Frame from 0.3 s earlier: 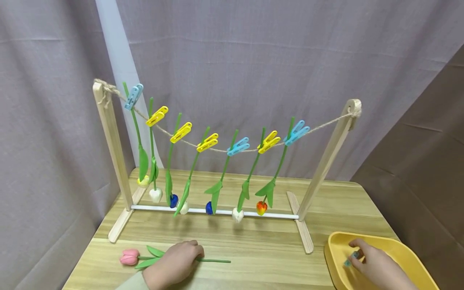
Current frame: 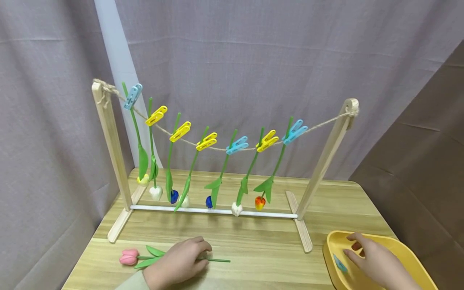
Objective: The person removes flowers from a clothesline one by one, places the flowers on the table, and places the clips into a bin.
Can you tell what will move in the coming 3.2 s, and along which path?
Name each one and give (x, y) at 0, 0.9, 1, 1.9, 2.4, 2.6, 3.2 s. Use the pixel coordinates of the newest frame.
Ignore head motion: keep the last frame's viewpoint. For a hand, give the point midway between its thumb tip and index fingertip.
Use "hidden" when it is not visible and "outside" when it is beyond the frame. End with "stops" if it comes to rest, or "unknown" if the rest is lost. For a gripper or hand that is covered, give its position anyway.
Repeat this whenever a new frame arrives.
blue clothespin: (294, 132) (294, 132) (294, 132) (290, 136) (291, 136) (291, 136) (289, 141)
left hand: (218, 254) (264, 212) (272, 208) (291, 163) (291, 162) (290, 162) (288, 166)
right hand: (351, 243) (321, 174) (318, 163) (301, 126) (299, 129) (299, 130) (302, 137)

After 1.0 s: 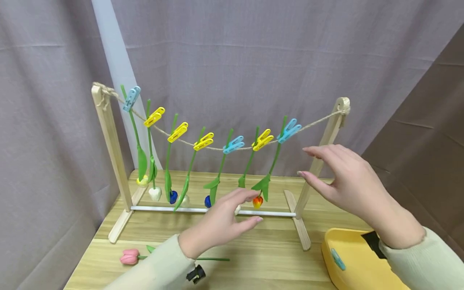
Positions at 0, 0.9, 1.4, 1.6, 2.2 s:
blue clothespin: (289, 130) (285, 136) (286, 136) (286, 136) (283, 139)
left hand: (268, 205) (287, 161) (286, 160) (286, 160) (283, 164)
right hand: (311, 160) (295, 125) (293, 128) (293, 129) (295, 135)

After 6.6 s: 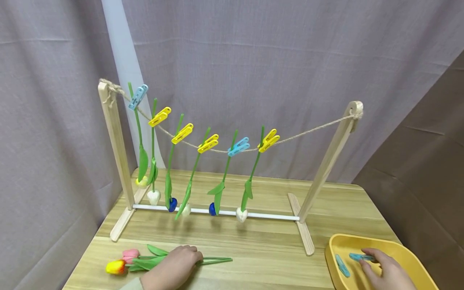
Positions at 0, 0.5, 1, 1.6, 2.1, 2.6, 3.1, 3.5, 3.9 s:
orange-yellow tulip: (168, 262) (167, 271) (201, 269) stops
white tulip: (249, 180) (249, 180) (249, 180) (249, 180) (249, 180) (249, 180) (249, 180) (262, 194) (258, 194)
blue clothespin: (360, 258) (363, 260) (359, 271) stops
left hand: (208, 263) (208, 263) (213, 266) (236, 236) (254, 192) (263, 175) (267, 173) (270, 175) (269, 176)
right hand: (366, 255) (364, 252) (356, 245) (327, 205) (307, 168) (284, 142) (279, 134) (278, 137) (279, 143)

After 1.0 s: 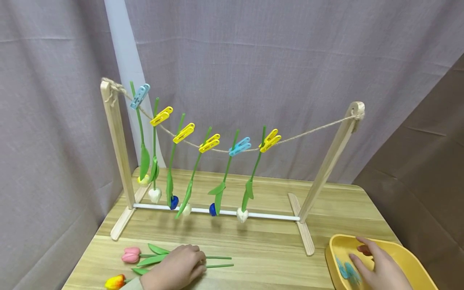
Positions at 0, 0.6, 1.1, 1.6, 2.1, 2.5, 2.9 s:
white tulip: (250, 180) (250, 180) (250, 180) (250, 180) (250, 180) (263, 194) (259, 194)
left hand: (214, 266) (236, 236) (255, 192) (264, 175) (268, 173) (271, 175) (270, 176)
right hand: (357, 246) (328, 205) (308, 168) (286, 142) (280, 134) (279, 137) (280, 143)

